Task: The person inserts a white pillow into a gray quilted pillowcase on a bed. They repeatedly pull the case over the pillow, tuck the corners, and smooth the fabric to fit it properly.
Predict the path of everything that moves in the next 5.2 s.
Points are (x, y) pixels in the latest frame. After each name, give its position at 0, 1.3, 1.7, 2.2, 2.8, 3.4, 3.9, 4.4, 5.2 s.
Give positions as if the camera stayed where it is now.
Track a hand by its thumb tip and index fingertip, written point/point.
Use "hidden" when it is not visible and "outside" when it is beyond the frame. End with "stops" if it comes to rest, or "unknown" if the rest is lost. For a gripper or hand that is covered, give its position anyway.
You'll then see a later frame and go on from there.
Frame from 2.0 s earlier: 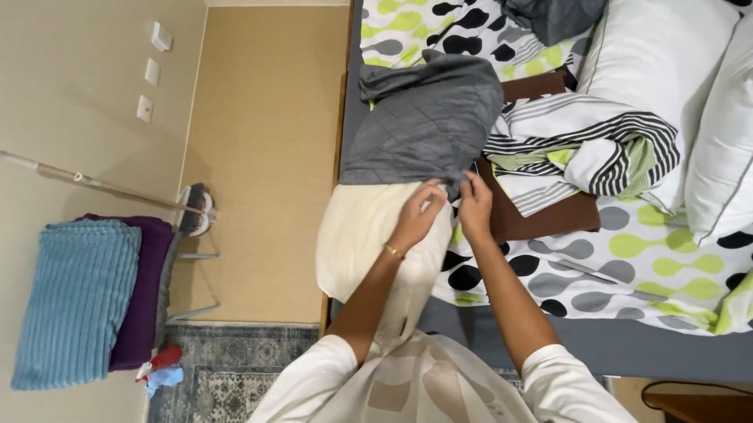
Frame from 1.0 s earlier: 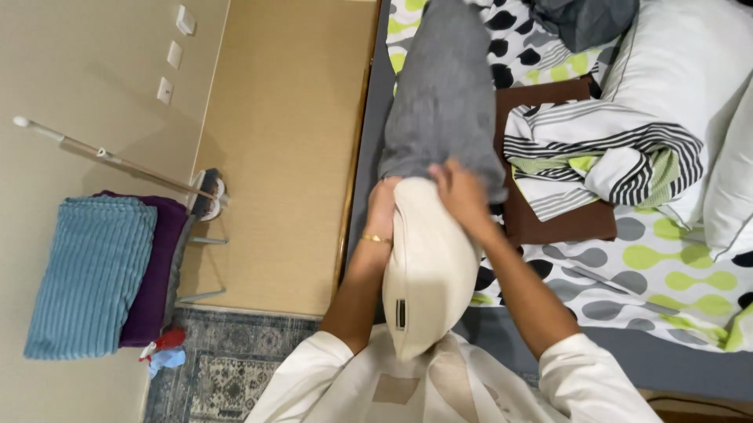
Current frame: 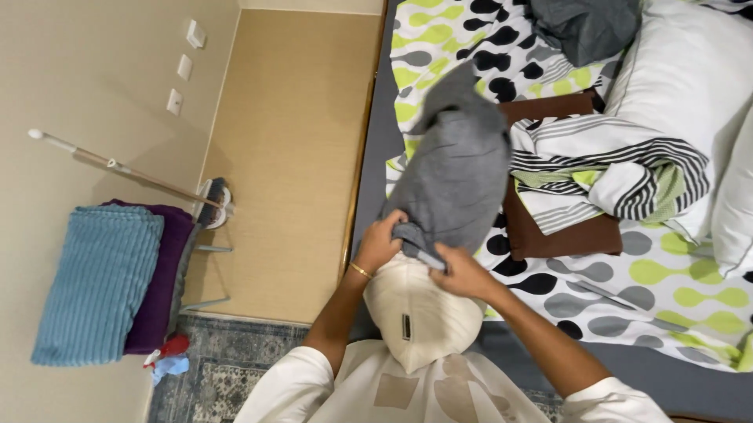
cream white pillow: (424, 294) (439, 267) (423, 267) (426, 263) (421, 253) (420, 240) (412, 234) (409, 232) (414, 241)
gray quilted pillowcase: (453, 170) (459, 134) (444, 130) (426, 126) (433, 123) (395, 115) (389, 124) (406, 114) (412, 117)
left hand: (399, 241)/(406, 222) (445, 215)/(454, 184) (411, 161)/(420, 146) (412, 181)/(433, 161) (402, 163)/(416, 139) (417, 179)/(429, 155) (403, 174)/(408, 155) (398, 147)/(394, 122) (397, 139)/(391, 113)
right hand: (431, 277)/(434, 265) (479, 178)/(477, 162) (436, 202)/(439, 185) (444, 178)/(441, 141) (428, 168)/(428, 150) (419, 133)/(427, 105) (425, 132)/(429, 128) (417, 150)/(428, 123) (419, 166)/(406, 154)

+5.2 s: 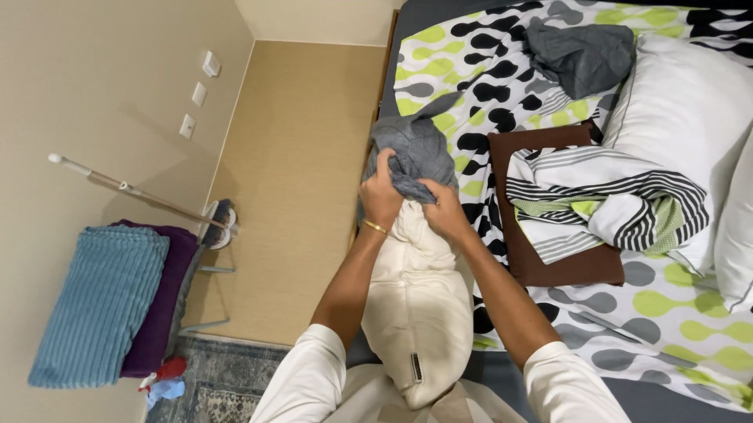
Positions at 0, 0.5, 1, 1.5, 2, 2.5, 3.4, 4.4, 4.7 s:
cream white pillow: (416, 276) (421, 274) (419, 261) (417, 258) (413, 286) (417, 286) (424, 304) (425, 319) (434, 322)
gray quilted pillowcase: (414, 153) (432, 148) (403, 131) (407, 138) (430, 174) (421, 169) (463, 170) (445, 209) (445, 217)
left hand: (400, 174)/(394, 149) (413, 178)/(420, 166) (418, 189)/(439, 173) (420, 187)/(433, 170) (394, 211)/(399, 209) (387, 226)/(383, 212) (362, 254)/(369, 245) (371, 281)/(378, 263) (395, 295)/(397, 285)
right hand: (422, 200)/(409, 189) (439, 183)/(441, 164) (419, 150)/(447, 106) (428, 143)/(447, 148) (429, 231)/(425, 230) (461, 228)/(457, 213) (474, 237)/(466, 229) (450, 302)/(453, 293) (507, 281)/(497, 267)

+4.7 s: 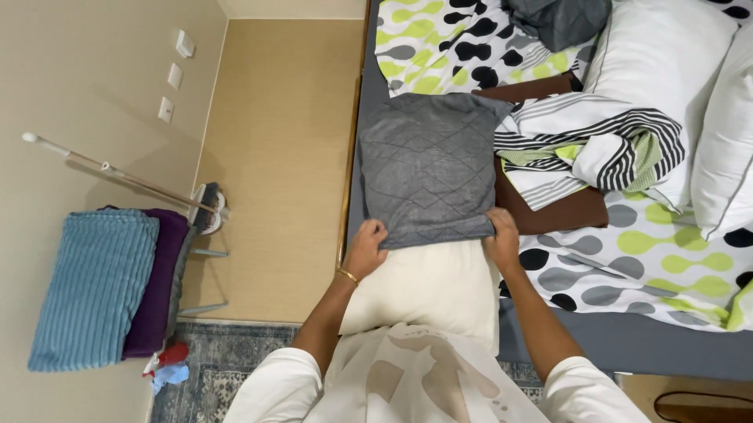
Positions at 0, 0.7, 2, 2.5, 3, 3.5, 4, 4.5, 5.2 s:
cream white pillow: (424, 273) (424, 282) (422, 280) (415, 279) (419, 288) (439, 237) (414, 239) (412, 254) (420, 246)
gray quilted pillowcase: (429, 170) (413, 169) (430, 179) (424, 177) (426, 186) (428, 124) (452, 122) (448, 140) (449, 133)
left hand: (384, 249)/(386, 239) (409, 259)/(416, 250) (353, 257)/(347, 259) (359, 246)/(361, 245) (361, 260)/(360, 247) (359, 209)/(351, 192) (381, 194)/(376, 186) (380, 207)/(393, 199) (370, 221)/(365, 216)
right hand: (491, 229)/(481, 216) (471, 239)/(464, 223) (492, 257)/(491, 249) (471, 254)/(470, 251) (490, 255)/(495, 238) (490, 176)/(483, 172) (411, 181)/(415, 173) (474, 202)/(482, 191) (471, 199)/(474, 195)

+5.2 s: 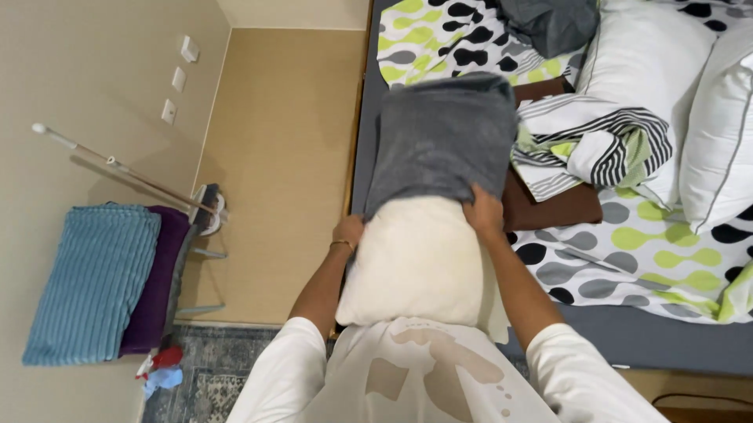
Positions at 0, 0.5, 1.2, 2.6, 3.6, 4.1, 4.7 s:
cream white pillow: (419, 247) (418, 246) (424, 271) (420, 268) (427, 269) (429, 264) (427, 260)
gray quilted pillowcase: (445, 139) (432, 144) (430, 168) (421, 157) (464, 163) (468, 161) (470, 160)
left hand: (370, 224)/(365, 220) (364, 202)/(366, 195) (402, 240)/(411, 220) (390, 223)/(389, 212) (407, 231)/(416, 210) (413, 213)/(418, 192) (407, 197)/(417, 176)
right hand: (467, 198)/(470, 195) (469, 208)/(461, 199) (446, 235)/(445, 233) (443, 235)/(439, 205) (463, 230)/(453, 206) (444, 231)/(441, 204) (446, 215)/(442, 188)

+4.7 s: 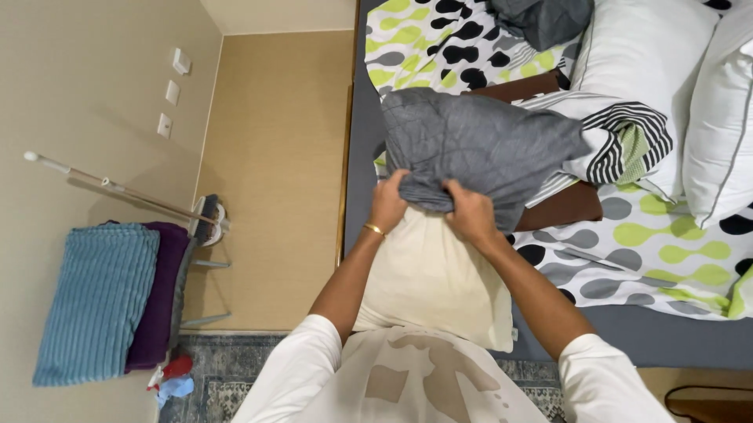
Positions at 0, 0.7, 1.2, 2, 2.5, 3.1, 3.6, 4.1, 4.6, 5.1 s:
cream white pillow: (431, 258) (431, 260) (434, 273) (424, 265) (432, 257) (428, 241) (426, 245) (419, 270) (422, 260) (426, 275)
gray quilted pillowcase: (471, 153) (465, 153) (465, 155) (426, 155) (425, 157) (421, 144) (408, 148) (420, 155) (419, 148) (433, 139)
left hand: (406, 195)/(415, 173) (412, 195)/(418, 190) (437, 223)/(446, 213) (386, 221)/(398, 203) (400, 237)/(414, 221) (408, 202)/(403, 191) (412, 192)/(406, 198) (391, 167)/(394, 165) (396, 155)/(401, 154) (395, 174)/(403, 171)
right hand: (448, 211)/(442, 184) (449, 208)/(436, 189) (461, 172)/(462, 175) (427, 193)/(426, 183) (428, 155)/(415, 147) (428, 149)/(420, 149) (431, 166)/(422, 165) (415, 179)/(409, 178) (453, 146)/(443, 145) (434, 191)/(441, 206)

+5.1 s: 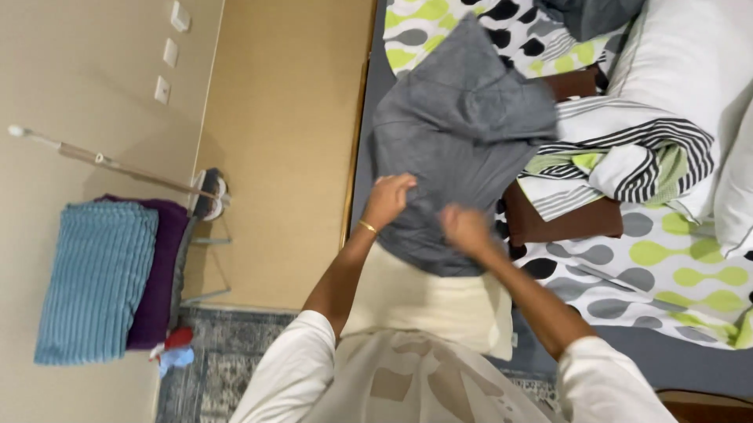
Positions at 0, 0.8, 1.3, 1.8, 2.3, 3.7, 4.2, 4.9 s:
cream white pillow: (428, 296) (427, 298) (425, 291) (433, 295) (431, 305) (428, 264) (434, 299) (424, 304)
gray quilted pillowcase: (453, 153) (433, 182) (433, 172) (427, 169) (420, 178) (463, 151) (468, 183) (456, 163)
left hand: (407, 185)/(417, 183) (407, 236)/(412, 236) (401, 195)/(399, 188) (435, 210)/(439, 209) (428, 209)/(431, 208) (390, 200)/(381, 204) (422, 254)/(423, 252) (450, 272)/(446, 270)
right hand: (447, 210)/(452, 224) (474, 198)/(472, 187) (479, 187)/(473, 192) (474, 187)/(467, 173) (479, 189)/(478, 187) (423, 167)/(428, 151) (413, 170)/(411, 170) (437, 232)/(432, 236)

